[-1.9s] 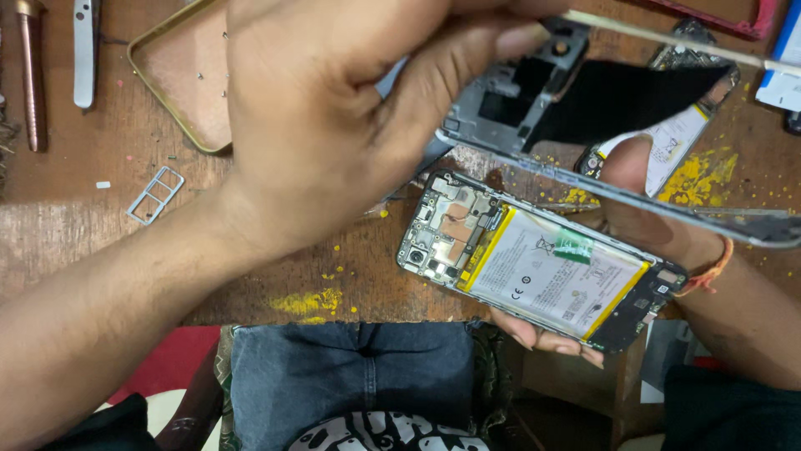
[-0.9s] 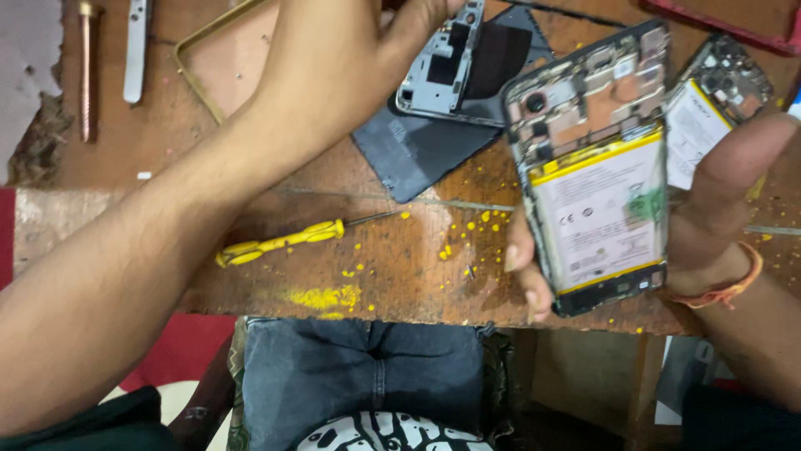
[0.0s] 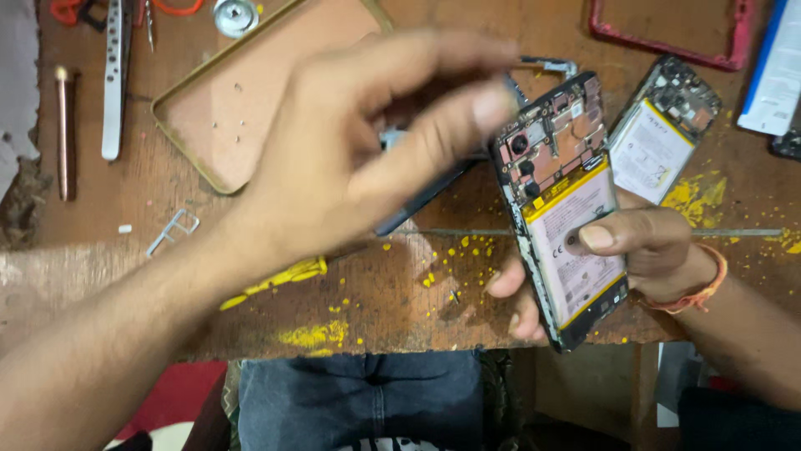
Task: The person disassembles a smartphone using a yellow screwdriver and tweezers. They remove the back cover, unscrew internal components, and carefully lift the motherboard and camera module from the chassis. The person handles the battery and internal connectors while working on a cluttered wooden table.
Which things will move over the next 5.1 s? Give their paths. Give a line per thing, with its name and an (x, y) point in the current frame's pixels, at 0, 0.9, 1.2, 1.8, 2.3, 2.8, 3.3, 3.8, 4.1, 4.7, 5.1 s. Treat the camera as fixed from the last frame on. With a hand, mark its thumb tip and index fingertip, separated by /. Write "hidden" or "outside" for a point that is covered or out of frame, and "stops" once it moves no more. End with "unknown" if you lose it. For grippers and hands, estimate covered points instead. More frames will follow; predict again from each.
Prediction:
opened smartphone with green battery tab: (563, 210) (592, 247) (593, 250) (587, 197) (583, 195) (567, 198) (576, 201) (572, 204) (570, 205) (573, 202) (613, 193)
left hand: (475, 125)/(488, 65) (527, 206)/(554, 104) (523, 207)/(551, 106) (501, 160)/(524, 76) (490, 146)/(516, 76) (482, 138)/(506, 78) (483, 151)/(519, 77) (490, 151)/(518, 84) (492, 151)/(515, 85) (489, 151)/(520, 73) (508, 152)/(535, 77)
right hand: (597, 237)/(511, 247) (627, 243)/(539, 214) (626, 248)/(538, 210) (706, 254)/(528, 162) (621, 282)/(529, 162) (623, 298)/(540, 151) (584, 300)/(567, 151) (574, 299)/(557, 154) (573, 301)/(553, 154) (595, 298)/(555, 145) (701, 273)/(536, 165)

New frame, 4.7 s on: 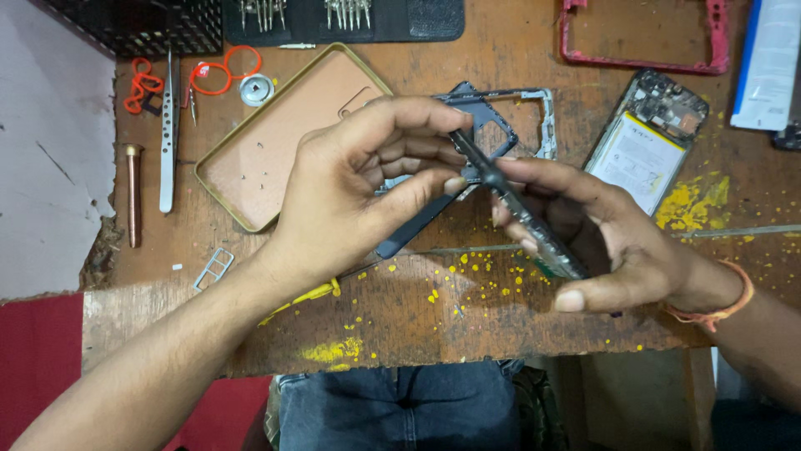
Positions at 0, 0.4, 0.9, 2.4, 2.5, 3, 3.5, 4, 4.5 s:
opened smartphone with green battery tab: (523, 215) (549, 202) (555, 187) (537, 198) (535, 197) (627, 167) outside outside outside
left hand: (441, 181)/(451, 118) (451, 179)/(458, 119) (449, 178)/(454, 113) (428, 174)/(443, 127) (426, 174)/(441, 127) (391, 159)/(382, 127) outside outside outside
right hand: (565, 301)/(508, 170) (634, 261)/(498, 190) (649, 224)/(499, 207) (631, 219)/(489, 179) (629, 217)/(487, 187) (681, 247)/(562, 151) outside/(567, 372) outside outside

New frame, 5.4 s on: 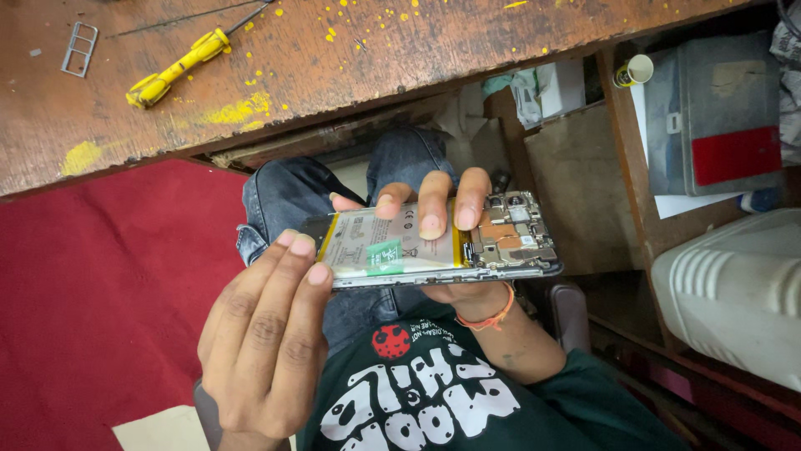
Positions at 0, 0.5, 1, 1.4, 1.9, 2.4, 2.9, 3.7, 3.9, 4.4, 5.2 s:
opened smartphone with green battery tab: (432, 241) (435, 244) (432, 242) (448, 243) (451, 219) (447, 206) (487, 146) (443, 93) (416, 114) (406, 120) (360, 86)
left hand: (307, 264)/(311, 254) (310, 264)/(317, 254) (311, 265)/(319, 259) (357, 291)/(353, 284) (442, 321)/(445, 305) (463, 309)/(443, 296) (340, 90)/(346, 32) (347, 22)/(334, 4) outside outside (386, 128)/(329, 9)
right hand: (443, 286)/(459, 226) (465, 266)/(465, 230) (480, 241)/(466, 229) (499, 217)/(475, 198) (563, 219)/(415, 144) (544, 181)/(414, 133) (576, 97)/(462, 71) (518, 38)/(415, 51) (488, 57)/(400, 74) (441, 128)/(407, 95) (416, 76)/(355, 75)

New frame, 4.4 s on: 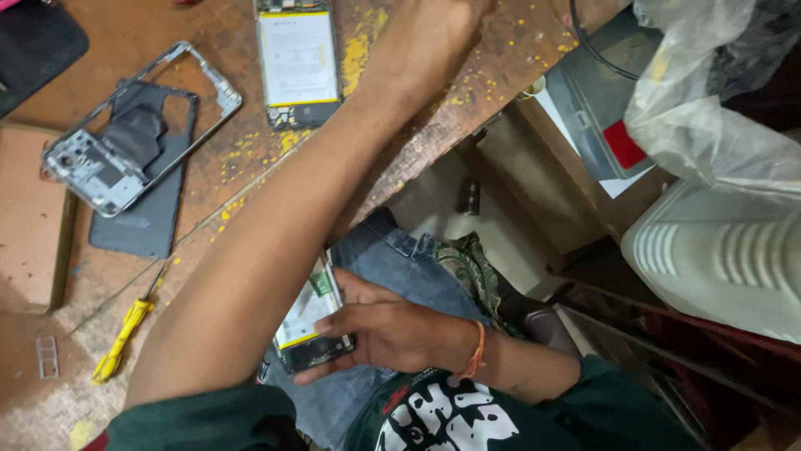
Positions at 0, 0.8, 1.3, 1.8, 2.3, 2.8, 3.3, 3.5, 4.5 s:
opened smartphone with green battery tab: (304, 301) (258, 277) (237, 256) (248, 257) stops
yellow screwdriver: (130, 326) (130, 326) (130, 326) (130, 326) (130, 326) (125, 354) (102, 393) (65, 247) (158, 186)
left hand: (472, 20)/(478, 3) (278, 353)/(173, 326) (263, 355)/(161, 348) outside outside (90, 409)/(36, 387) (48, 373)/(50, 341) (42, 246)/(58, 221) (135, 195)/(29, 163)
right hand: (323, 326)/(293, 283) (294, 261)/(245, 284) (268, 318)/(258, 301) (207, 159)/(196, 143) (178, 126)/(162, 113) (218, 78)/(214, 79) (248, 204)/(202, 187) (207, 172)/(186, 171) (299, 202)/(212, 172)

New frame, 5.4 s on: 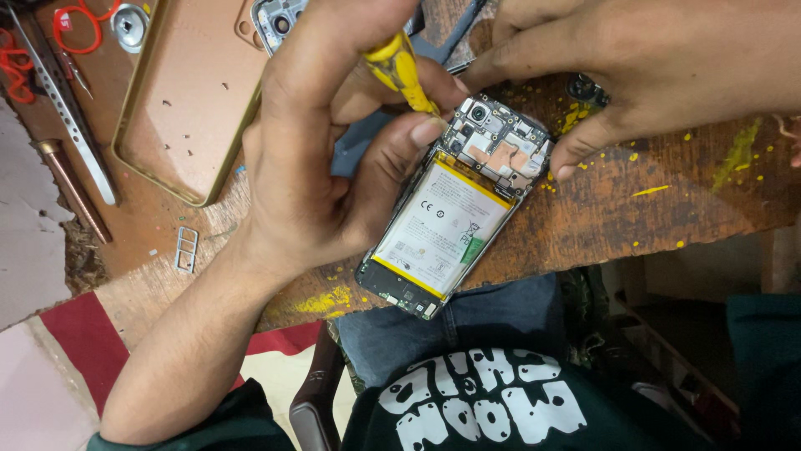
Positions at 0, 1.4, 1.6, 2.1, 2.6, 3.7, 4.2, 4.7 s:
yellow screwdriver: (405, 75) (400, 118) (404, 113) (415, 114) (427, 116) (433, 61) (369, 61) (437, 60)
left hand: (401, 125)/(360, 42) (386, 97)/(333, 1) (364, 94)/(293, 1) (443, 137)/(444, 49) (463, 96)/outside (444, 97)/outside (393, 81)/outside (441, 104)/(403, 0)
right hand: (564, 181)/(471, 75) (579, 98)/(567, 39) (575, 111)/(594, 106) (589, 171)/(498, 76) (607, 160)/(493, 68) (584, 161)/(480, 54) (576, 154)/(467, 57) (527, 136)/(472, 79)

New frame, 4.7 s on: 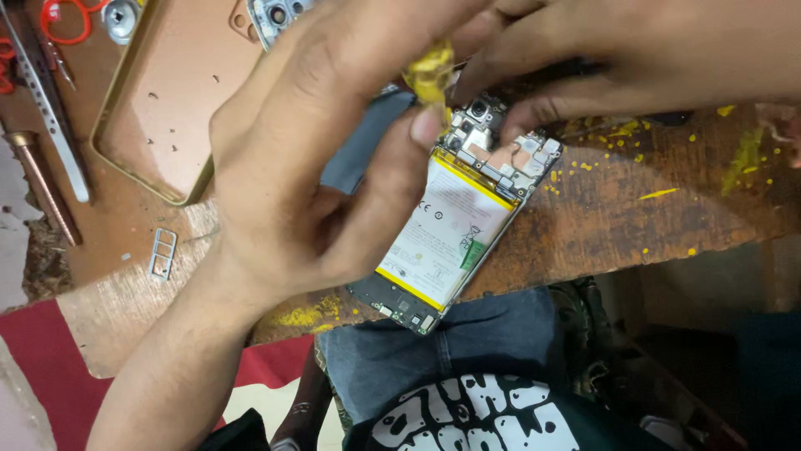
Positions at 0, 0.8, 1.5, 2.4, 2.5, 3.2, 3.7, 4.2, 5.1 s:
yellow screwdriver: (431, 78) (434, 70) hidden hidden hidden hidden hidden (341, 70) (419, 126)
left hand: (435, 117)/(400, 17) (419, 123)/(373, 26) (185, 36)/outside (263, 77)/(221, 28) (239, 76)/(193, 30) (208, 84)/(149, 31) (220, 86)/(153, 19) (395, 106)/outside (454, 180)/(403, 138)
right hand: (516, 153)/(464, 96) (502, 140)/(464, 107) (454, 142)/(450, 114) (436, 134)/(445, 107) (435, 140)/(440, 108) (345, 145)/(336, 117) (444, 96)/(426, 61) (531, 116)/(492, 84) (494, 112)/(476, 87)

